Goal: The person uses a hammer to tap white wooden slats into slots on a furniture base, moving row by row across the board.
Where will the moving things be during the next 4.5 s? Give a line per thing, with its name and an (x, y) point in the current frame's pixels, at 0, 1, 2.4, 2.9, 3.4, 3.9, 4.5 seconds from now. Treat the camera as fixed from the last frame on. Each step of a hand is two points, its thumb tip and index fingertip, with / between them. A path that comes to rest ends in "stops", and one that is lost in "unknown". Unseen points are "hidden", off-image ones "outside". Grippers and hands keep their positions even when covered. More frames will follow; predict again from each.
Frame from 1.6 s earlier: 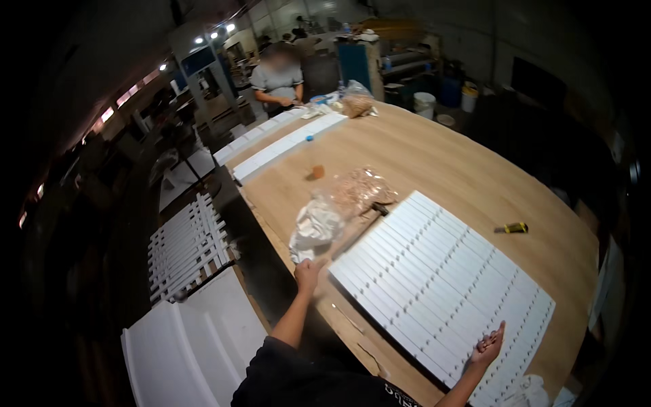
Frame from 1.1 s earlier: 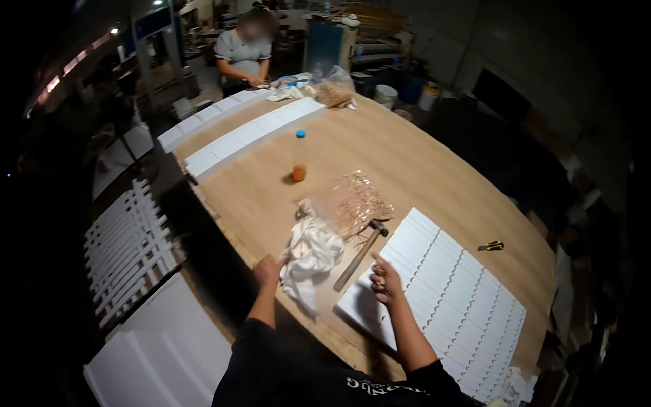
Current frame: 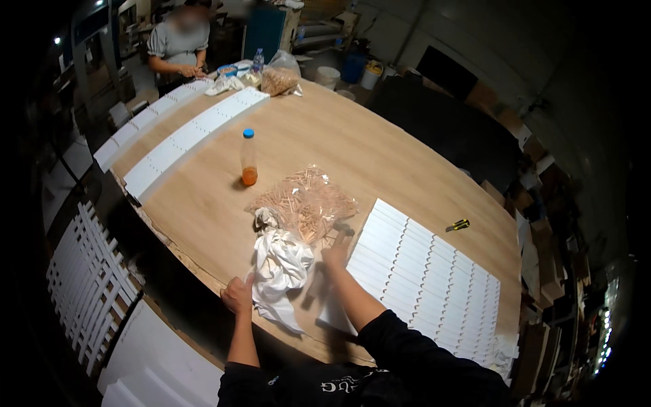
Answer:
wooden-handled hammer: (330, 260) (319, 327) (343, 318) (338, 309) (330, 329) (330, 334) (324, 323)
left hand: (251, 276)/(240, 288) (327, 335)/(326, 334) (354, 326)/(354, 315) (346, 316)/(345, 308) (342, 333)/(339, 326) (342, 340)/(339, 331) (331, 338)/(330, 333)
right hand: (329, 247)/(344, 231) (360, 347)/(382, 317) (359, 341)/(380, 310) (357, 341)/(377, 310) (359, 340)/(380, 310) (360, 340)/(380, 310) (375, 357)/(403, 318)

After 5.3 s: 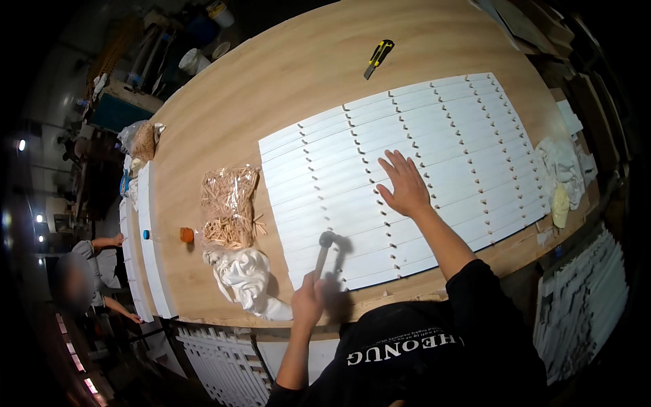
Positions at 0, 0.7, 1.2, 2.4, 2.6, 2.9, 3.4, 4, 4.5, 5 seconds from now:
wooden-handled hammer: (319, 265) (304, 238) (304, 221) (285, 175) (290, 173) (288, 167) (279, 140) (282, 136) (334, 110) (325, 123)
left hand: (320, 282)/(315, 273) (308, 253)/(306, 251) (304, 236)/(300, 234) (292, 188)/(289, 190) (293, 183)/(288, 187) (290, 178)/(286, 184) (286, 151)/(285, 156) (286, 145)/(282, 152) (335, 121)/(328, 126) (327, 133)/(319, 138)
right hand: (381, 186)/(384, 159) (390, 179)/(395, 177) (390, 178)/(394, 179) (391, 178)/(395, 178) (391, 178)/(395, 178) (389, 177)/(394, 176) (392, 179)/(397, 178) (389, 179)/(393, 179) stops

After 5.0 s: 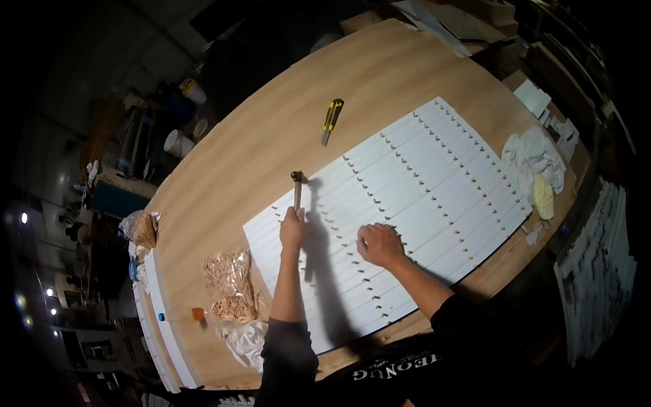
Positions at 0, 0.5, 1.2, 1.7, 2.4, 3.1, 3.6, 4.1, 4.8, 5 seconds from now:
wooden-handled hammer: (297, 200) (295, 204) (307, 216) (307, 225) (313, 235) (312, 241) (319, 250) (322, 260) (331, 294) (334, 343)
left hand: (300, 209)/(295, 215) (304, 217)/(300, 221) (309, 227)/(306, 231) (312, 235)/(309, 239) (317, 248)/(315, 252) (321, 256)/(317, 258) (325, 264)/(321, 267) (325, 273)/(321, 275) (337, 309)/(332, 309) (349, 350)/(343, 354)
right hand: (362, 238)/(366, 237) (363, 240)/(367, 238) (364, 237)/(367, 236) (363, 237)/(367, 236) (364, 238)/(367, 236) (363, 239)/(366, 238) (363, 240)/(366, 237) (364, 242)/(365, 238) (368, 227)/(372, 225) (371, 218)/(374, 214)

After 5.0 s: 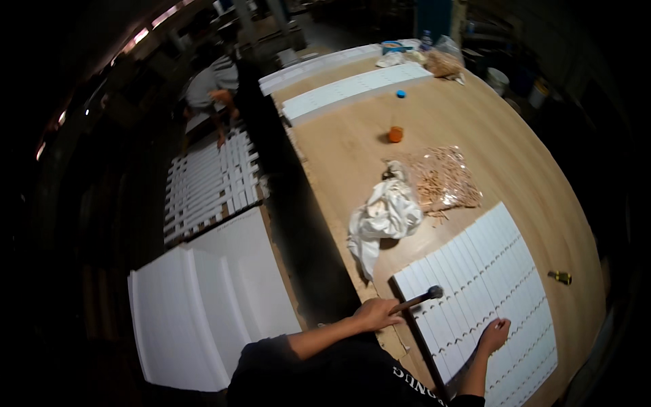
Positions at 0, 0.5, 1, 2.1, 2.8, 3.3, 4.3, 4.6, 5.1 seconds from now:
wooden-handled hammer: (409, 303) (428, 334) (424, 388) (483, 300) (472, 300) (462, 312) (456, 315) (451, 317) (445, 319)
left hand: (403, 320)/(393, 311) (419, 356)/(409, 332) (418, 393)/(422, 379) (472, 311)/(471, 305) (466, 310)/(463, 305) (456, 320)/(453, 315) (447, 324)/(443, 321) (445, 328)/(440, 323) (436, 328)/(431, 324)
right hand: (500, 320)/(501, 322) (450, 349)/(451, 351) (411, 393)/(412, 393) (492, 340)/(510, 334) stops

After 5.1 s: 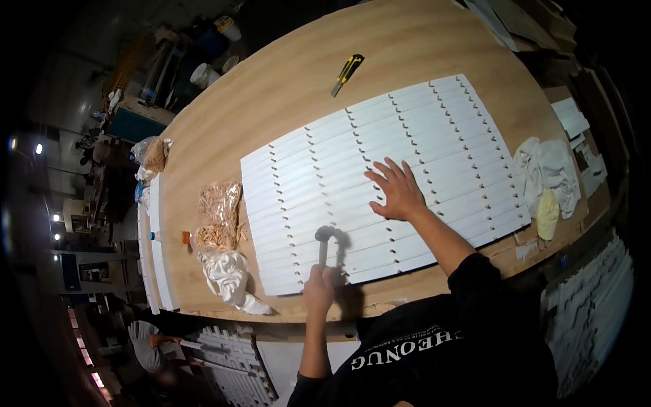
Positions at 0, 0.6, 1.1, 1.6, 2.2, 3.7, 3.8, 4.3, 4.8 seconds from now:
wooden-handled hammer: (322, 257) (319, 258) (315, 271) (330, 274) (324, 282) (329, 301) (327, 309) (339, 311) (353, 306)
left hand: (326, 271)/(324, 272) (324, 270)/(322, 274) (324, 283)/(324, 285) (335, 288)/(331, 288) (333, 292)/(330, 293) (336, 314)/(334, 314) (335, 316)/(333, 315) (343, 322)/(339, 319) (360, 319)/(357, 316)

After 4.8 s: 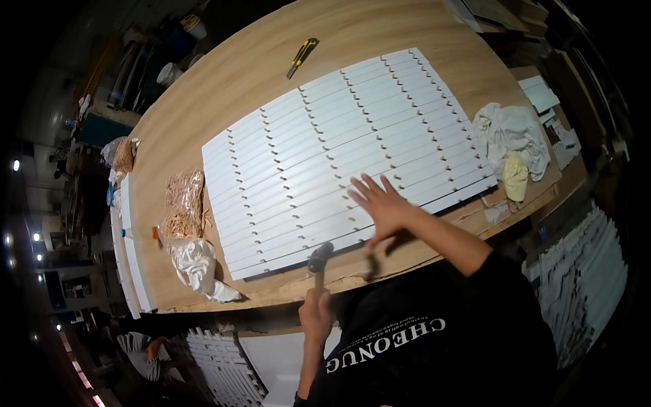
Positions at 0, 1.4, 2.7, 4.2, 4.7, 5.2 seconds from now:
wooden-handled hammer: (318, 281) (329, 241) (314, 195) (303, 162) (290, 144) (298, 145)
left hand: (326, 294)/(324, 292) (333, 254)/(329, 255) (319, 208)/(313, 211) (304, 170)/(297, 179) (297, 156)/(293, 167) (303, 154)/(297, 164)

